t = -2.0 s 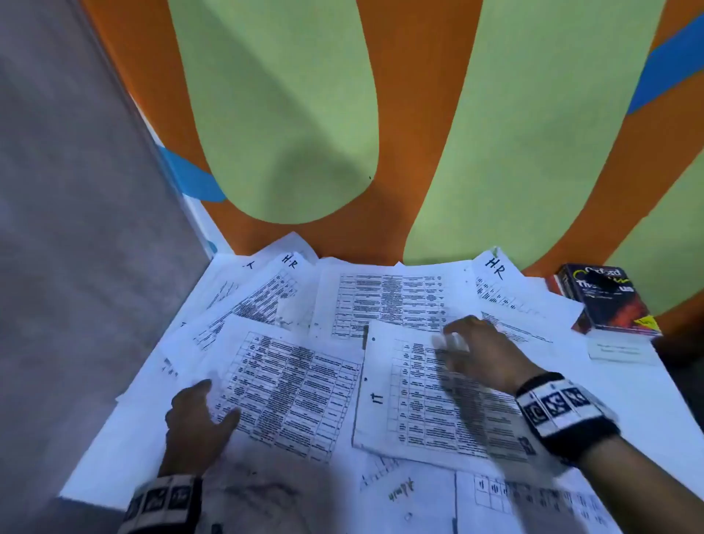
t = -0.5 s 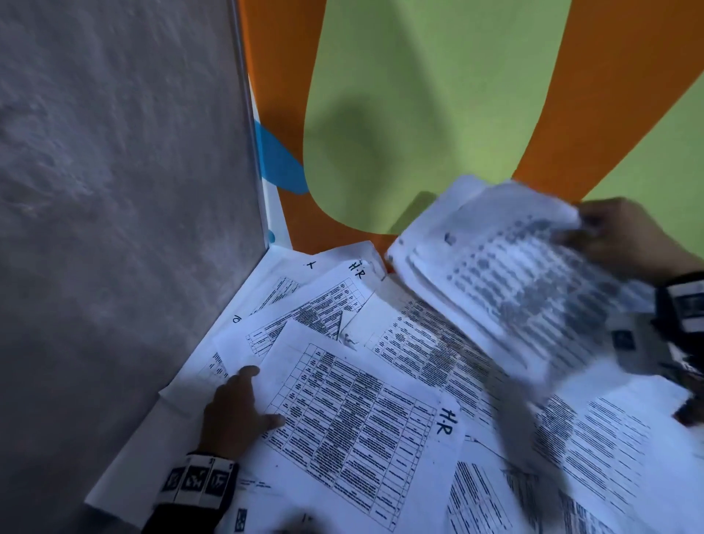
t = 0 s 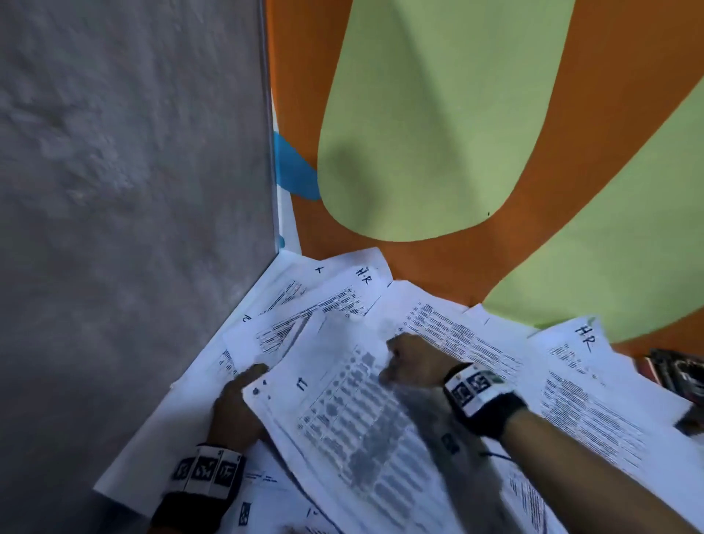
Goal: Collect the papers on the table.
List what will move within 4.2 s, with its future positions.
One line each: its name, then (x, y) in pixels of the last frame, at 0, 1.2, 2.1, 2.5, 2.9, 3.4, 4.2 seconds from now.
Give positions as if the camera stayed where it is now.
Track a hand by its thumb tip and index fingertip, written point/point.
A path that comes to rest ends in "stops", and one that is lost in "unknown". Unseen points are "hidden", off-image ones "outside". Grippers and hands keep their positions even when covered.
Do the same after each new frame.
stack of printed papers, first topped by IT sheet: (363, 429) (468, 287) (487, 298) (490, 298) (414, 279) (332, 269) (288, 269)
bunch of printed table sheets: (456, 336) (456, 336) (456, 336) (456, 336) (456, 336) (435, 358) (415, 375)
left hand: (278, 391)/(274, 377) (415, 296)/(368, 309) (455, 266)/(430, 292) (451, 301)/(428, 316) (371, 270)/(376, 275) (292, 268)/(291, 263) (247, 268)/(248, 271)
right hand: (386, 378)/(400, 372) (522, 291)/(534, 274) (559, 274)/(571, 253) (530, 321)/(534, 312) (499, 372)/(506, 350) (471, 354)/(480, 319) (459, 340)/(468, 334)

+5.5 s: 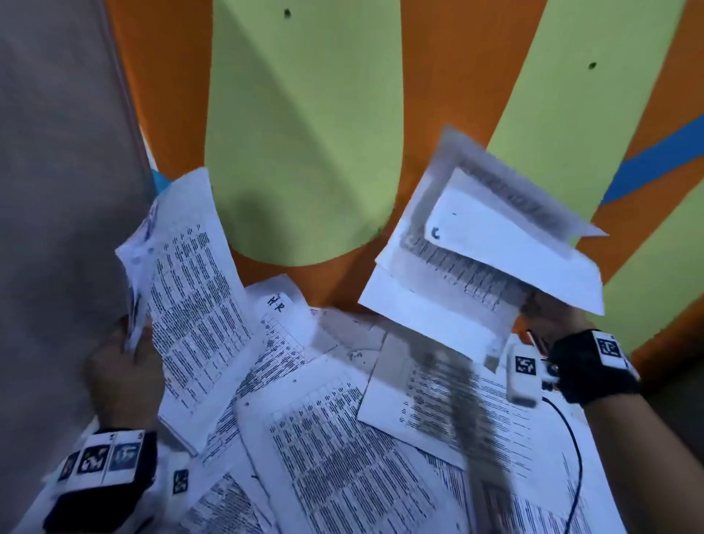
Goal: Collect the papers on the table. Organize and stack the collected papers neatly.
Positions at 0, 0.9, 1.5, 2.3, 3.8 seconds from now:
stack of printed papers, first topped by IT sheet: (192, 314) (252, 308) (280, 295) (358, 306) (225, 300)
bunch of printed table sheets: (484, 248) (478, 380) (538, 242) hidden hidden
printed sheets topped by Admin page: (347, 462) (347, 462) (347, 462) (347, 462) (403, 392)
left hand: (138, 320)/(152, 338) (211, 313)/(205, 318) (257, 296)/(254, 319) (337, 324)/(315, 316) (195, 303)/(201, 314)
right hand: (510, 282)/(516, 287) (485, 369)/(500, 369) (510, 278)/(511, 290) (395, 314)/(409, 275) (445, 364)/(464, 380)

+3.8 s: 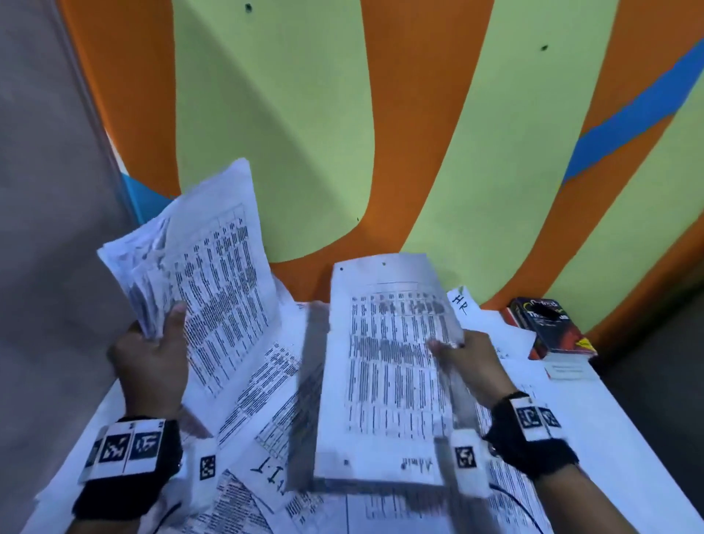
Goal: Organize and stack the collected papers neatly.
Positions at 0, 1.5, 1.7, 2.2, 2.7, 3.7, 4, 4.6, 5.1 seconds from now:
stack of printed papers, first topped by IT sheet: (209, 297) (298, 296) (297, 292) (304, 297) (304, 294) (313, 296) (308, 297) (334, 265) (314, 223)
printed sheets topped by Admin page: (391, 369) (583, 379) (612, 349) (597, 358) (551, 434) (499, 427) (524, 403) (461, 274) (428, 239)
left hand: (179, 303)/(186, 313) (275, 300)/(265, 335) (274, 298)/(266, 322) (279, 296)/(270, 328) (285, 291)/(279, 310) (292, 298)/(286, 313) (286, 297)/(280, 317) (353, 261)/(334, 280) (357, 254)/(341, 227)
right hand: (429, 342)/(448, 355) (628, 376)/(634, 395) (672, 333)/(675, 355) (635, 369)/(640, 384) (585, 412)/(593, 418) (538, 420)/(546, 427) (562, 393)/(553, 388) (494, 279)/(526, 299) (456, 255)/(479, 231)

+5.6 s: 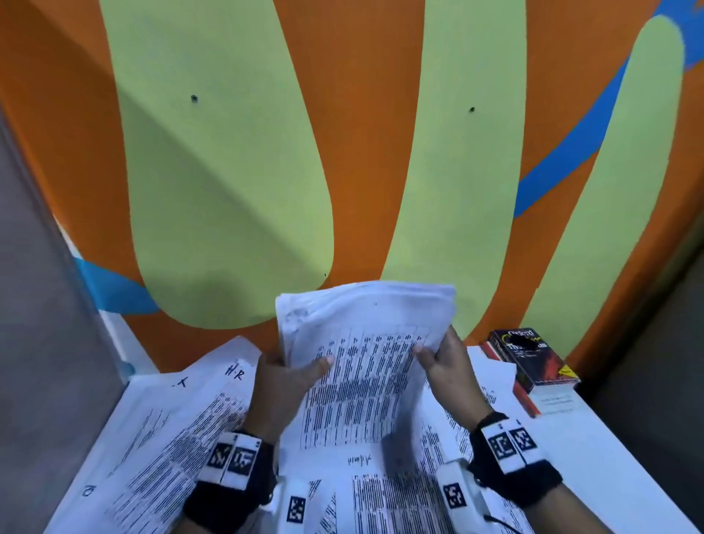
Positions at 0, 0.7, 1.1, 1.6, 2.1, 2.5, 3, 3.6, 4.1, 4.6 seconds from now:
stack of printed papers, first topped by IT sheet: (361, 380) (357, 346) (304, 366) (225, 372) (234, 379) (220, 388) (141, 406) (148, 428) (225, 375) (325, 386)
bunch of stapled printed table sheets: (396, 504) (396, 504) (401, 484) (435, 425) (441, 419) (464, 343) (340, 435) (363, 395) (382, 334) hidden
left hand: (335, 358)/(319, 355) (327, 336)/(314, 334) (265, 368)/(252, 397) (190, 388)/(180, 423) (200, 394)/(182, 439) (183, 405)/(168, 443) (109, 436)/(94, 484) (86, 452)/(72, 498) (208, 366)/(214, 378) (272, 376)/(269, 353)
right hand: (418, 345)/(419, 313) (416, 322)/(418, 303) (419, 450)/(453, 419) (471, 405)/(488, 415) (490, 402)/(495, 395) (513, 327)/(514, 333) (358, 418)/(371, 417) (402, 355)/(412, 344) (432, 268)/(434, 262) (375, 335)/(384, 302)

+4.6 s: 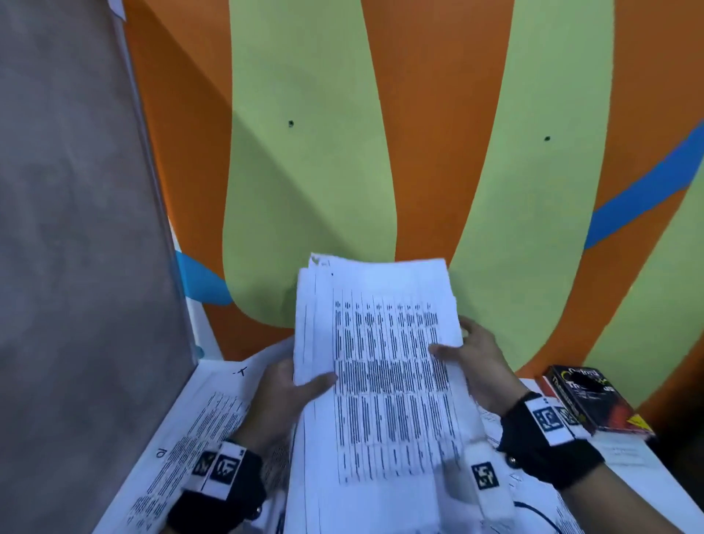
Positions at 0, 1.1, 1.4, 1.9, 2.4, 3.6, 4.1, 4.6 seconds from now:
stack of printed papers, first topped by IT sheet: (380, 391) (370, 370) (365, 352) (345, 372) (195, 370) (210, 378) (221, 384) (199, 391)
printed sheets topped by H-R page: hidden hidden hidden hidden (293, 468) (425, 445) (439, 370) (344, 421)
left hand: (335, 373)/(332, 352) (327, 325)/(309, 361) (334, 311)/(321, 327) (316, 365)/(302, 392) (168, 385)/(161, 435) (176, 394)/(166, 442) (186, 400)/(174, 449) (174, 409)/(160, 457)
right hand: (431, 349)/(441, 318) (420, 325)/(432, 290) (420, 309)/(433, 291) (385, 370)/(388, 361) (329, 463)/(354, 453) (465, 422)/(473, 419) (480, 353)/(503, 358) (383, 442)/(394, 442)

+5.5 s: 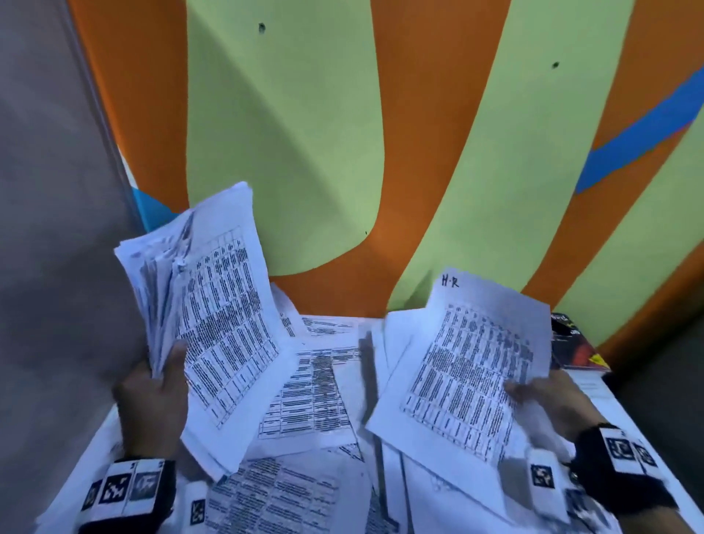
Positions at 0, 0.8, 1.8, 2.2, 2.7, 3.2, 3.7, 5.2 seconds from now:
stack of printed papers, first topped by IT sheet: (218, 330) (303, 327) (319, 310) (346, 310) (410, 292) (394, 311) (389, 315) (240, 318)
printed sheets topped by H-R page: (468, 380) (528, 377) (494, 292) (422, 339) hidden hidden hidden hidden
loose printed table sheet: hidden (456, 407) (456, 407) (456, 407) (456, 407) (456, 407) (456, 407) (413, 407)
left hand: (185, 347)/(171, 389) (273, 332)/(258, 367) (342, 353)/(342, 339) (375, 334)/(369, 335) (362, 284)/(342, 257) (348, 286)/(341, 276) (345, 297)/(328, 268) (205, 318)/(200, 347)
right hand: (510, 393)/(519, 388) (566, 391)/(572, 394) (529, 301)/(549, 324) (458, 335)/(455, 329) (445, 281)/(494, 244) (463, 271)/(490, 224) (444, 304)/(455, 291) (410, 372)/(393, 350)

